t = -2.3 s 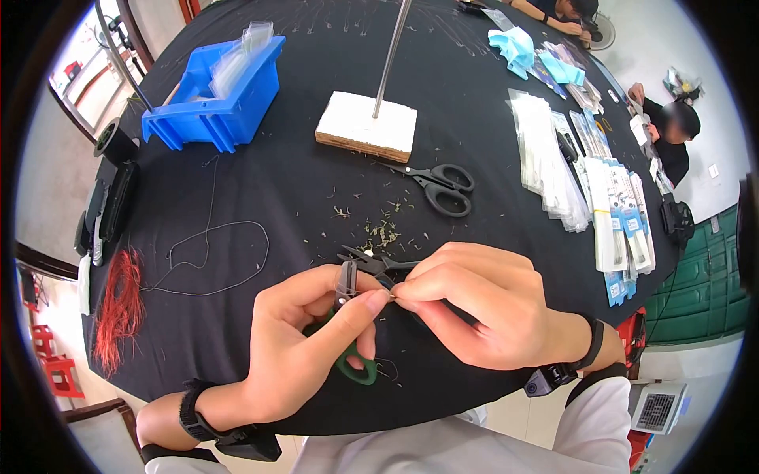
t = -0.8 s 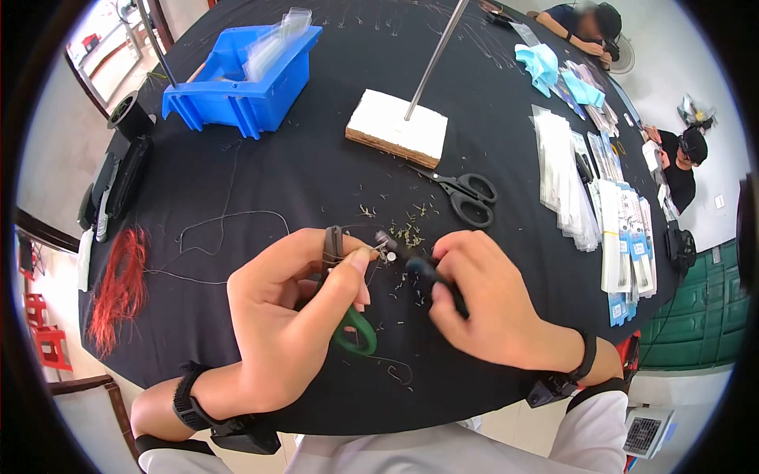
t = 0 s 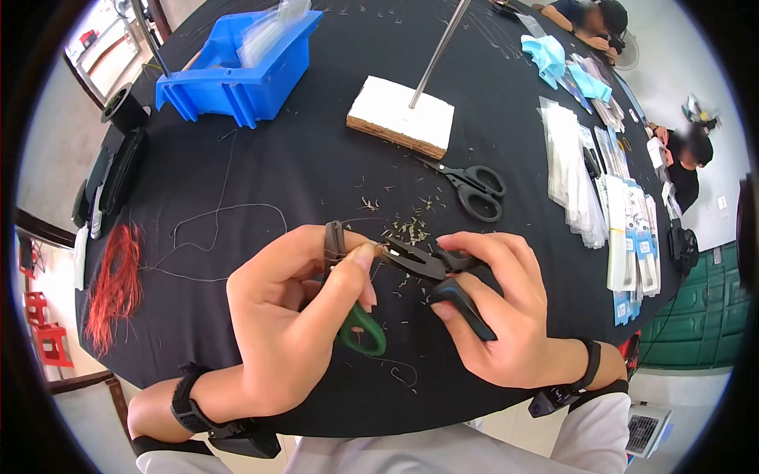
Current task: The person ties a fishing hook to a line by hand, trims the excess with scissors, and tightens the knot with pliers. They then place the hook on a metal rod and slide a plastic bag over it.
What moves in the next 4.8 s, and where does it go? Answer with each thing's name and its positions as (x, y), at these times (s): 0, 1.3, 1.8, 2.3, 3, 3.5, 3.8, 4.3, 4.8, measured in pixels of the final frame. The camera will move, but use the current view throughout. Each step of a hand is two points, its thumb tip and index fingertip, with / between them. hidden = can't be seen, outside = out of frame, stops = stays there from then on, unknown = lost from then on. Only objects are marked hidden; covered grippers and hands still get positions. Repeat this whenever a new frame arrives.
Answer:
black pliers with blue-tipped handles: (439, 271) (451, 278) (480, 232) (470, 272) (435, 305) (439, 275) (450, 277) (438, 290) (435, 287)
green-handled snips: (353, 315) (358, 320) (374, 340) (389, 353) (379, 350) (373, 340) (342, 316) (354, 328) (353, 329)
fishing hook with line: (383, 246) (390, 253) (418, 280) (436, 303) (413, 273) (396, 250) (384, 234) (388, 249) (386, 247)
left hand: (356, 250)/(370, 252) (367, 259)/(374, 266) (398, 290)/(413, 287) (412, 307)/(420, 313) (411, 309)/(410, 303) (400, 289)/(403, 287) (361, 244)/(367, 245) (373, 263)/(378, 262) (372, 264)/(376, 267)
right hand: (442, 310)/(452, 284) (440, 305)/(457, 296) (453, 297)/(449, 276) (448, 306)/(457, 289) (451, 305)/(462, 286) (449, 295)/(458, 270) (439, 322)/(439, 296) (429, 326)/(440, 313) (439, 313)/(438, 320)

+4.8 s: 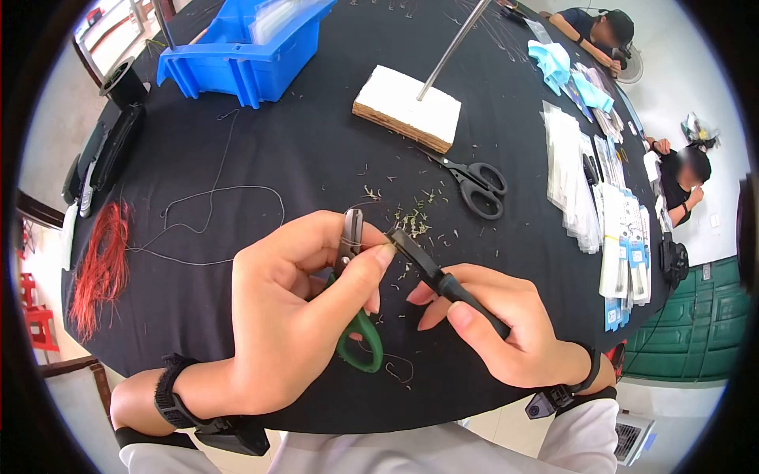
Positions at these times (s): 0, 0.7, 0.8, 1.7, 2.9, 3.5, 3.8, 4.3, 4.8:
black pliers with blue-tipped handles: (441, 280) (434, 287) (437, 289) (441, 272) (454, 249) (449, 261) stops
green-handled snips: (356, 320) (341, 286) (353, 287) (342, 306) (349, 307) (331, 277) (323, 285) (324, 284) (348, 319)
left hand: (380, 252)/(383, 255) (368, 261)/(368, 253) (372, 261)/(377, 251) (376, 238)/(379, 242) (372, 239)/(373, 240) (367, 251)/(370, 243) (362, 253)/(364, 249) (366, 249)/(369, 241) (370, 237)/(378, 244)
right hand: (443, 307)/(440, 315) (426, 334)/(443, 318) (427, 331)/(443, 320) (438, 309)/(438, 297) (452, 289)/(470, 256) (448, 292)/(473, 276) (443, 293)/(472, 284) (458, 284)/(478, 285) (449, 287)/(472, 276)

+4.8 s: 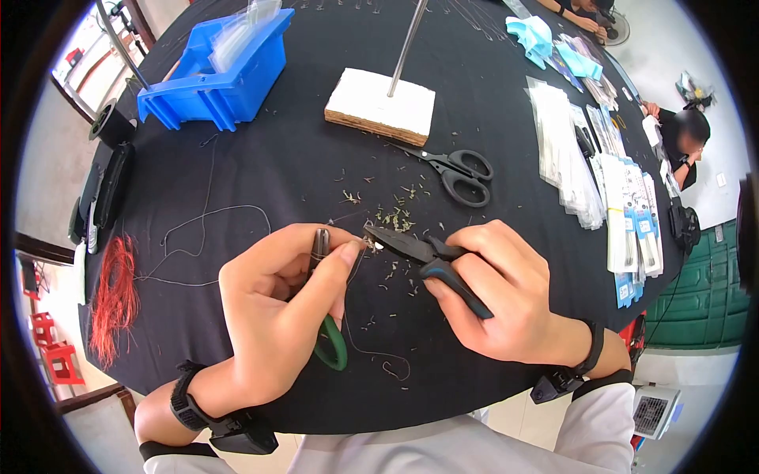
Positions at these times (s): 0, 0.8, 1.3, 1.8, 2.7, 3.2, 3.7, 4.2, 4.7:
black pliers with blue-tipped handles: (434, 257) (428, 266) (430, 260) (427, 259) (413, 235) stops
green-handled snips: (327, 325) (322, 325) (329, 314) (331, 317) (349, 343) (351, 332) (357, 322) (355, 328) (352, 331)
fishing hook with line: (366, 241) (361, 246) (370, 242) (369, 243) (407, 279) (408, 279) (407, 276) (406, 279) (411, 281)
left hand: (339, 244)/(351, 249) (344, 251)/(364, 256) (343, 244)/(353, 254) (337, 247)/(349, 252) (390, 277)/(402, 278) (385, 277)/(394, 279) (390, 274)/(396, 271) (390, 276)/(395, 276) (389, 280)/(396, 279)
right hand: (433, 283)/(454, 271) (430, 289)/(455, 278) (427, 288)/(449, 282) (428, 282)/(447, 282) (420, 286)/(427, 274) (424, 283)/(434, 281) (421, 284)/(430, 279) (419, 284)/(424, 274) (426, 272)/(432, 264)

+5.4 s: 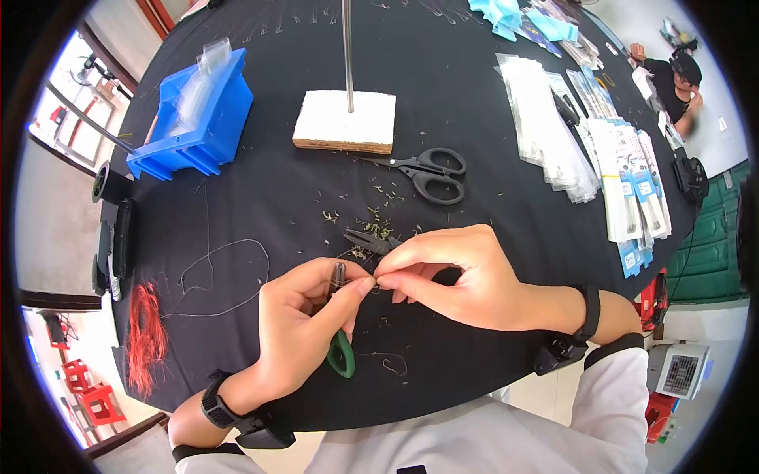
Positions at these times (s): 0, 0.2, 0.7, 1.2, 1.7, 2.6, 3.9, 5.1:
black scissors: (425, 171) (425, 171) (428, 169) (440, 186) (414, 263) (417, 284) (391, 295) (413, 192)
green-handled snips: (339, 337) (339, 338) (329, 325) (298, 308) (279, 311) (272, 314) (288, 319) (295, 322)
fishing hook with line: (377, 283) (374, 280) (369, 264) (339, 245) (332, 246) (333, 258) (321, 259) (330, 266)
left hand: (364, 283)/(369, 283) (364, 284)/(366, 282) (354, 269)/(359, 270) (320, 244)/(329, 250) (302, 241)/(311, 251) (305, 245)/(311, 264) (288, 236)/(309, 257) (307, 260)/(313, 259)
right hand: (395, 281)/(387, 277) (394, 275)/(385, 270) (448, 184)/(456, 151) (462, 198)/(455, 184) (442, 294)/(429, 275) (443, 301)/(425, 293) (410, 327)/(410, 304) (430, 225)/(445, 210)

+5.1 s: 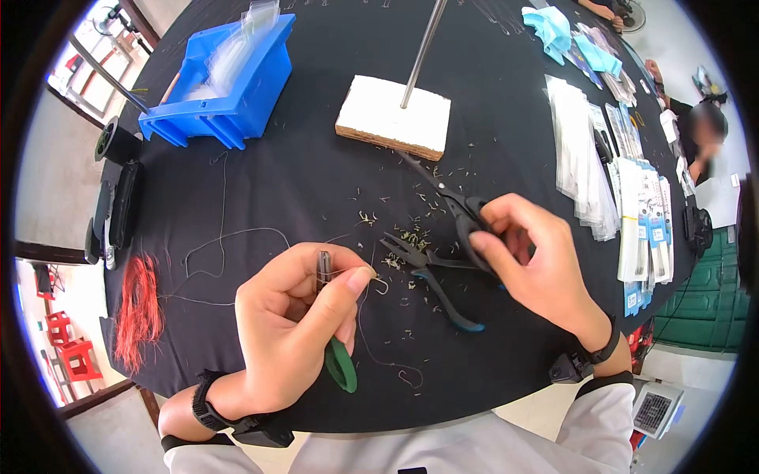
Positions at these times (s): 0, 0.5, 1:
black scissors: (460, 209) (438, 328) (432, 327)
green-handled snips: (334, 341) (317, 352) (313, 346)
fishing hook with line: (381, 284) (364, 287) (353, 276)
left hand: (356, 275)/(361, 272) (335, 277)/(339, 271) (326, 267)/(330, 261)
right hand: (474, 246)/(491, 234) (449, 370)/(440, 342) (444, 364)/(435, 347)

